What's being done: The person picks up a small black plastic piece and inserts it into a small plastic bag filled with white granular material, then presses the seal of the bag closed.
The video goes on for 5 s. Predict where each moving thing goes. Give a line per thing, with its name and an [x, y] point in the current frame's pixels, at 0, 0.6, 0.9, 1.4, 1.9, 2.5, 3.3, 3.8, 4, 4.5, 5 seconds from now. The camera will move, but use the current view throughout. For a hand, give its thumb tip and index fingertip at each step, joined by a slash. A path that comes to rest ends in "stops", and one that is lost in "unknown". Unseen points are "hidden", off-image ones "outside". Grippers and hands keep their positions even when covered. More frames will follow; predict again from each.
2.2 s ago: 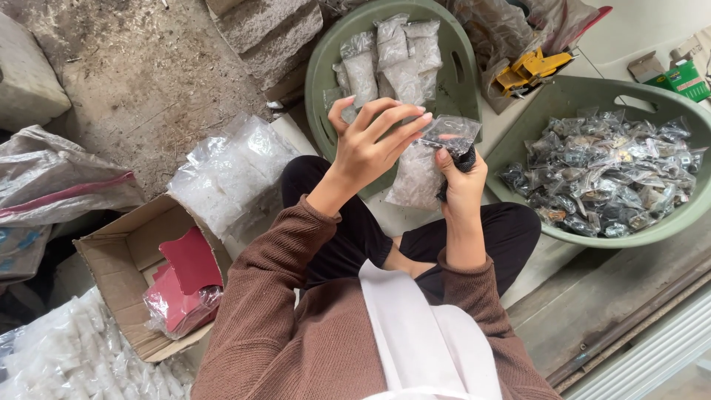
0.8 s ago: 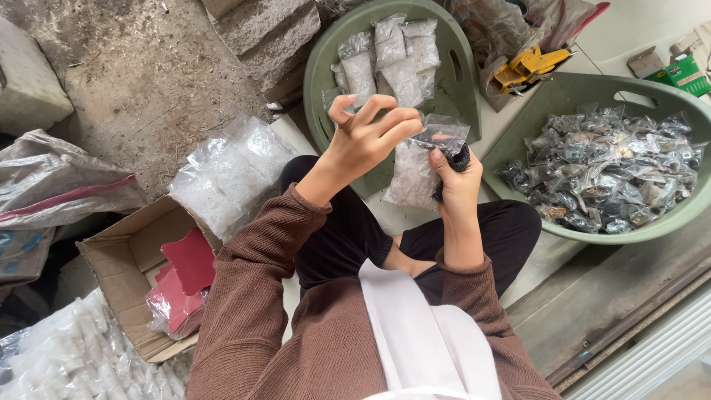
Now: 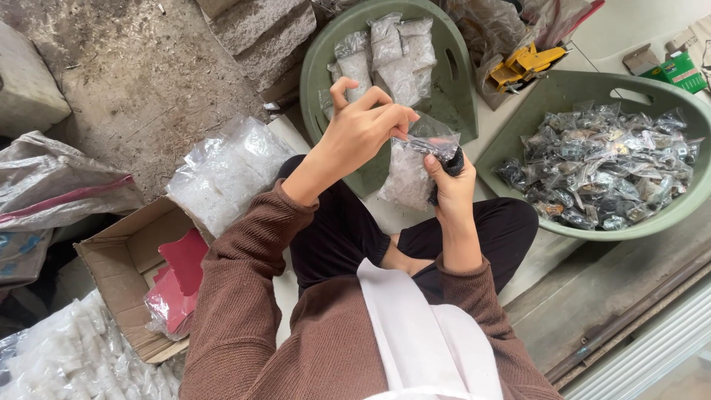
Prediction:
black cloth: [449, 167] [430, 141] [418, 150] [424, 146] [416, 150] [411, 153] [408, 181] [426, 154] [452, 137] [429, 136] [418, 160]
clear bag of white granules: [413, 170] [392, 155] [383, 167] [392, 175] [380, 186] [385, 184] [385, 203] [389, 170] [395, 152] [401, 142] [405, 137]
left hand: [416, 131]/[396, 131] [409, 116]/[392, 130] [404, 120]/[391, 131] [396, 148]/[396, 154] [395, 148]/[400, 145] [391, 152]/[399, 153] [402, 144]/[396, 153] [403, 129]/[402, 137] [394, 114]/[405, 116] [395, 115]/[412, 103] [385, 116]/[386, 98]
right hand: [424, 151]/[432, 141] [402, 165]/[419, 111] [394, 164]/[409, 117] [398, 154]/[415, 122] [400, 161]/[404, 121] [404, 162]/[396, 128] [397, 211]/[402, 136] [413, 173]/[424, 117] [443, 145]/[465, 101] [418, 155]/[426, 118] [424, 147]/[453, 106]

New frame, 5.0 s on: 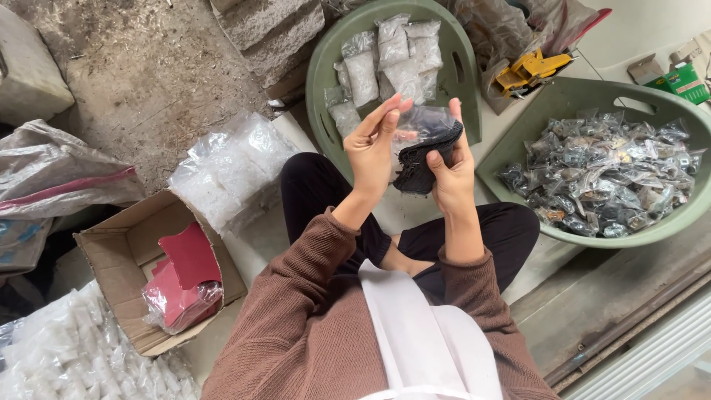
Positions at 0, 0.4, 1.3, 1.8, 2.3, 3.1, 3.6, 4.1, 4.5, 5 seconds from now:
black cloth: [424, 159] [440, 151] [410, 141] [399, 152] [418, 163] [449, 167] [455, 159] [476, 122] [499, 107] [470, 151]
clear bag of white granules: [413, 136] [414, 156] [407, 123] [391, 146] [387, 149] [412, 135] [397, 111] [422, 65] [455, 59] [442, 88]
left hand: [394, 114]/[396, 95] [407, 125]/[409, 107] [405, 113]/[421, 124] [389, 112]/[405, 123] [359, 105]/[375, 119] [395, 165]/[396, 136] [384, 100]/[389, 82] [395, 58]/[399, 32] [423, 52]/[409, 16] [417, 85]/[419, 57]
right hand: [432, 147]/[461, 106] [446, 138]/[472, 109] [401, 157]/[433, 109] [401, 154]/[404, 116] [417, 156]/[423, 127] [461, 139]/[455, 137] [461, 155]/[450, 145] [486, 116]/[473, 127] [493, 89]/[493, 81] [475, 140]/[472, 120]

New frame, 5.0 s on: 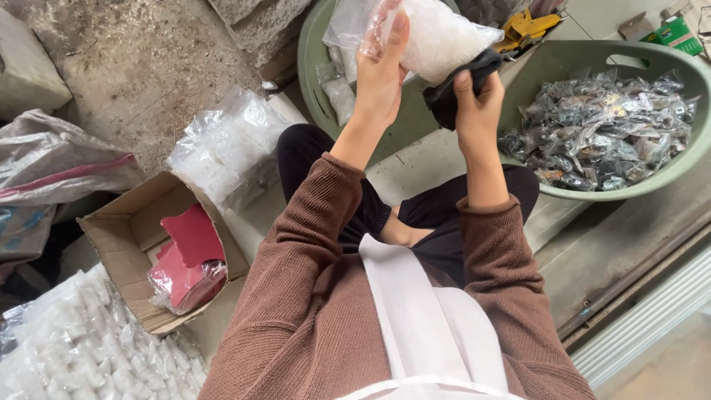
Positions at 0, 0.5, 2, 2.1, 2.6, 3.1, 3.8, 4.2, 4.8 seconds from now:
black cloth: [458, 89] [476, 112] [295, 110] [311, 99] [397, 113] [426, 68] [451, 88] [429, 92] [431, 86]
clear bag of white granules: [428, 37] [424, 82] [252, 124] stops
clear bag of white granules: [393, 49] [393, 49] [393, 49] [393, 49] [393, 49] [400, 53] [408, 11] outside [442, 2]
left hand: [400, 20]/outside [407, 72]/[417, 50] [245, 131]/[246, 108] [247, 124]/[247, 105] [356, 85]/[355, 74] [393, 53]/[383, 58] [397, 16]/[393, 22] outside [409, 1]/[408, 20]
right hand: [461, 73]/[458, 60] [497, 83]/[481, 88] [272, 87]/[284, 97] [300, 67]/[312, 76] [416, 86]/[396, 93] [430, 37]/[431, 56] [462, 68]/[454, 67] [437, 85]/[441, 68] [444, 70]/[446, 97]

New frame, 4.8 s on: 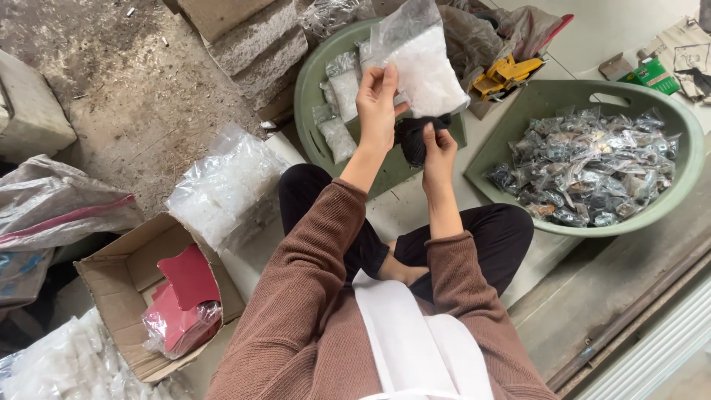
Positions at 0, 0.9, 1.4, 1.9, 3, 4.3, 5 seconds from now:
black cloth: [418, 138] [443, 141] [414, 161] [397, 154] [384, 169] [403, 192] [445, 181]
clear bag of white granules: [422, 67] [417, 99] [382, 133] [376, 149] [374, 143] [367, 154] [382, 147]
left hand: [391, 68]/[391, 84] [390, 104]/[391, 117] [367, 118]/[372, 114] [370, 134]/[395, 123] [335, 147]/[379, 130] [344, 144]/[347, 135] [344, 131]/[363, 112]
right hand: [428, 123]/[433, 148] [467, 125]/[456, 125] [416, 158]/[417, 152] [400, 137]/[408, 104] [371, 188]/[374, 157] [408, 180]/[410, 173] [448, 186]/[466, 164]

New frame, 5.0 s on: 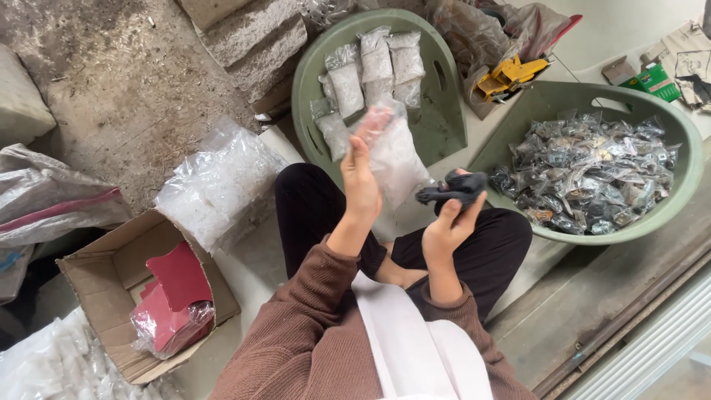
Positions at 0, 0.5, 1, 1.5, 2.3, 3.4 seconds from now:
black cloth: [453, 191] [426, 143] [428, 174] [409, 173] [499, 191] hidden
clear bag of white granules: [391, 156] [397, 183] [397, 199] [383, 202] [371, 183] [410, 191]
left hand: [351, 137]/[370, 116] [390, 168]/[412, 145] [404, 162]/[405, 125] [397, 165]/[398, 127] [342, 142]/[347, 109] [413, 187]/[431, 153]
right hand: [457, 197]/[476, 175] [441, 136]/[447, 103] [428, 172]/[435, 130] [389, 198]/[397, 143] [489, 190]/[492, 186] [430, 163]/[432, 171]

